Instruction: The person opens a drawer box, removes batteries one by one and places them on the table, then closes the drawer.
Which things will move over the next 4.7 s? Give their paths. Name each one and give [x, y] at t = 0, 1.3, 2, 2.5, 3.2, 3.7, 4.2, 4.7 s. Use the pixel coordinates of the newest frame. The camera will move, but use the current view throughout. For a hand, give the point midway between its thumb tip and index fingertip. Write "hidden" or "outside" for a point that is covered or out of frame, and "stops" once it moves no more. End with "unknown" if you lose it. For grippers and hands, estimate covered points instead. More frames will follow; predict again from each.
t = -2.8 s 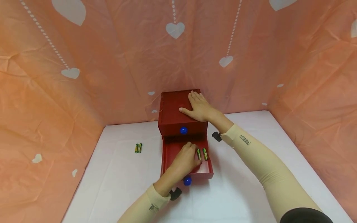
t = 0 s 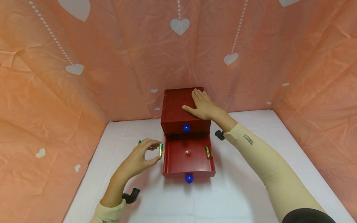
green and gold battery: [161, 150] [140, 153] [137, 157] stops
left hand: [159, 151] [138, 155] [135, 158] [135, 160] [134, 160] [134, 161] [134, 159] [140, 153]

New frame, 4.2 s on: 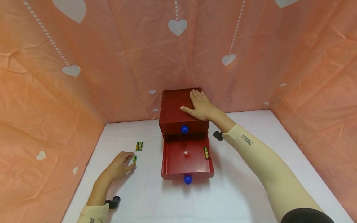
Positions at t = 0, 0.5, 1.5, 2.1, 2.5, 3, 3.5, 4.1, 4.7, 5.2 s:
left hand: [133, 161] [138, 155] [170, 150] [187, 152] [194, 153] [200, 153] [203, 154] stops

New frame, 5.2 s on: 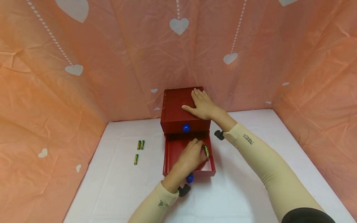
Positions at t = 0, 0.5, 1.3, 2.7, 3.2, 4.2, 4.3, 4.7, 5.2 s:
green and gold battery: [206, 151] [205, 151] [195, 149] [173, 146] [163, 148] [147, 154] [145, 155] [143, 156] [139, 157]
left hand: [204, 152] [202, 152] [193, 151] [170, 149] [161, 151] [144, 156] [143, 156] [140, 158] [138, 159]

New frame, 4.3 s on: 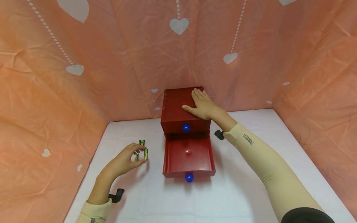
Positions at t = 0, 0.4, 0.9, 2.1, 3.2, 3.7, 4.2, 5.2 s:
green and gold battery: [146, 154] [143, 155] [139, 156] stops
left hand: [143, 156] [141, 157] [138, 158] [138, 160] [137, 160] [138, 155] [145, 153] [166, 158]

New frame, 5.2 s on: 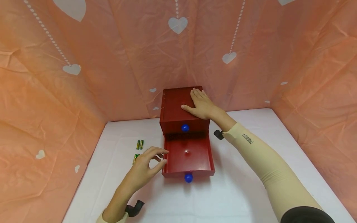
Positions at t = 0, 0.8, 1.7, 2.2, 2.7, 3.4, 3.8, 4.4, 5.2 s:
red drawer with blue knob: [188, 155] [188, 155] [188, 155] [188, 155] [188, 156] [188, 155] [188, 153] [188, 151] [188, 148]
left hand: [165, 158] [184, 178] [183, 188] [184, 188] [187, 186] [187, 181] [186, 176] [186, 172] [187, 165]

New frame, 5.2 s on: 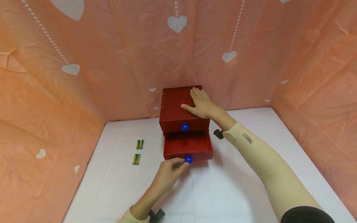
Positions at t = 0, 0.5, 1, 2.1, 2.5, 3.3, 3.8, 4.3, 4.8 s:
red drawer with blue knob: [188, 147] [188, 145] [187, 143] [186, 140] [186, 139] [186, 136] stops
left hand: [187, 164] [186, 159] [185, 155] [186, 147] [186, 145] [185, 142] [185, 141] [185, 144] [185, 150]

